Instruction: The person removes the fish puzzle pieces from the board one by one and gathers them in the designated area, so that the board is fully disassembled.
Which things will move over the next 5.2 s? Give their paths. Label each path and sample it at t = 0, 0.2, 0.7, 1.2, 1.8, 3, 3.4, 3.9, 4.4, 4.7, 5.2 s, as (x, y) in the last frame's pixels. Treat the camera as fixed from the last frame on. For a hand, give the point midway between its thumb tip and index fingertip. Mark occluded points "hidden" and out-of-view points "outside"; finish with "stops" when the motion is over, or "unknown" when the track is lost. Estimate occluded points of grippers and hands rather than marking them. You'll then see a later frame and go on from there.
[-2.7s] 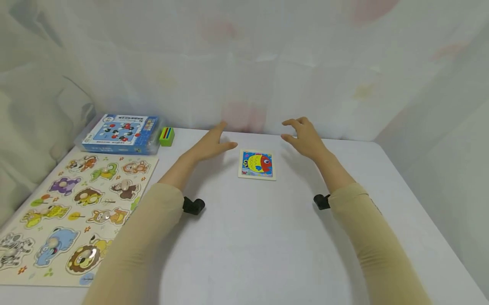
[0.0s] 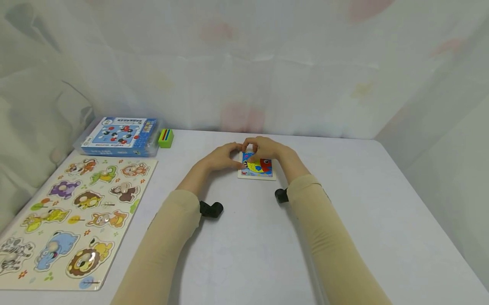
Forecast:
blue corner puzzle piece: (248, 156) (247, 156) (248, 156) (248, 155) (248, 154) (256, 144) (278, 142) (295, 148) (296, 153) stops
right hand: (240, 156) (240, 156) (241, 155) (244, 154) (243, 153) (252, 142) (273, 139) (289, 145) (291, 149) stops

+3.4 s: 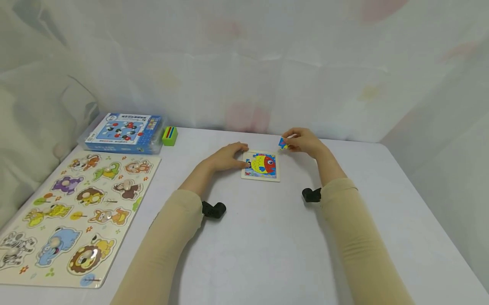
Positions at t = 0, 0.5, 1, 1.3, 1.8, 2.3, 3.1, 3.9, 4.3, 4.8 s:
blue corner puzzle piece: (283, 143) (300, 150) (301, 155) stops
right hand: (278, 139) (294, 146) (296, 151) (296, 151) (296, 151) (295, 146) (263, 150) (253, 158) stops

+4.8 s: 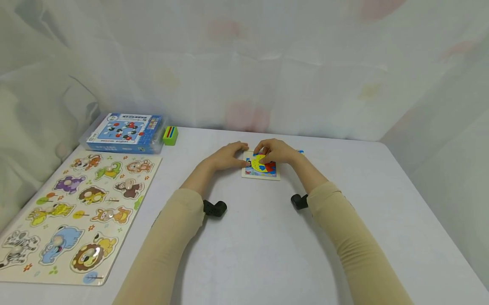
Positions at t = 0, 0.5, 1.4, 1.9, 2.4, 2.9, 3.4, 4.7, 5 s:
yellow and blue edge puzzle piece: (260, 158) (260, 157) (260, 156) (260, 155) (261, 153) (275, 146) (296, 145) (313, 153) (313, 154)
left hand: (244, 156) (249, 155) (253, 154) stops
right hand: (252, 157) (252, 158) (253, 157) (255, 152) (258, 149) (271, 142) (292, 141) (312, 149) (311, 151)

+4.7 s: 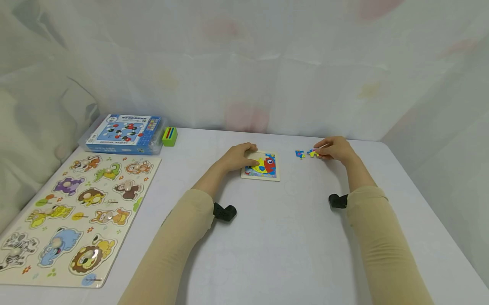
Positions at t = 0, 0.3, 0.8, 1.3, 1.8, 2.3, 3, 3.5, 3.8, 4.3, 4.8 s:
left hand: (253, 156) (253, 156) (253, 156) (253, 156) (253, 156) (259, 156) (263, 156) stops
right hand: (311, 150) (311, 151) (311, 152) (303, 146) (275, 152) (266, 159) stops

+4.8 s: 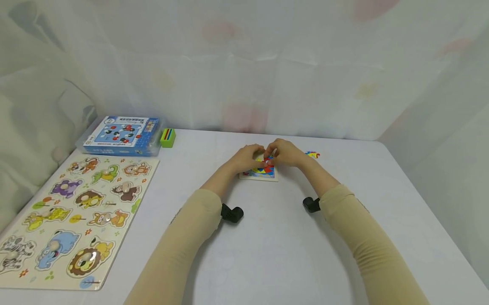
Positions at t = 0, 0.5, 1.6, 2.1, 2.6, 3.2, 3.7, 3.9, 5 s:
red and blue fish-eye puzzle piece: (270, 158) (269, 159) (265, 158) (267, 155) (291, 148) (318, 147) (326, 153) stops
right hand: (262, 161) (262, 161) (261, 158) (264, 153) (287, 146) (315, 146) (323, 151) stops

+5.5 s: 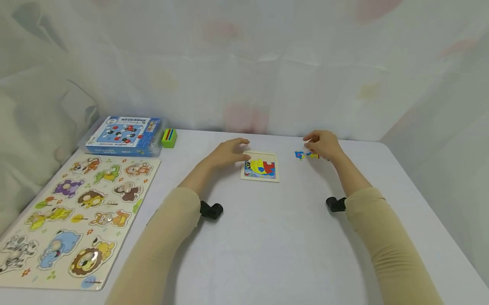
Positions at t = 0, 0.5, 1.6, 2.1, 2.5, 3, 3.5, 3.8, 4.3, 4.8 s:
fish-tail puzzle piece: (250, 164) (250, 164) (250, 164) (250, 164) (250, 164) (250, 163) (250, 163) (250, 163) (250, 162) (256, 156)
left hand: (245, 150) (242, 157) (243, 161) unknown
right hand: (301, 143) (271, 146) (245, 163) (244, 164) (244, 164) (244, 164) (244, 164) (245, 162) (245, 159) (252, 151)

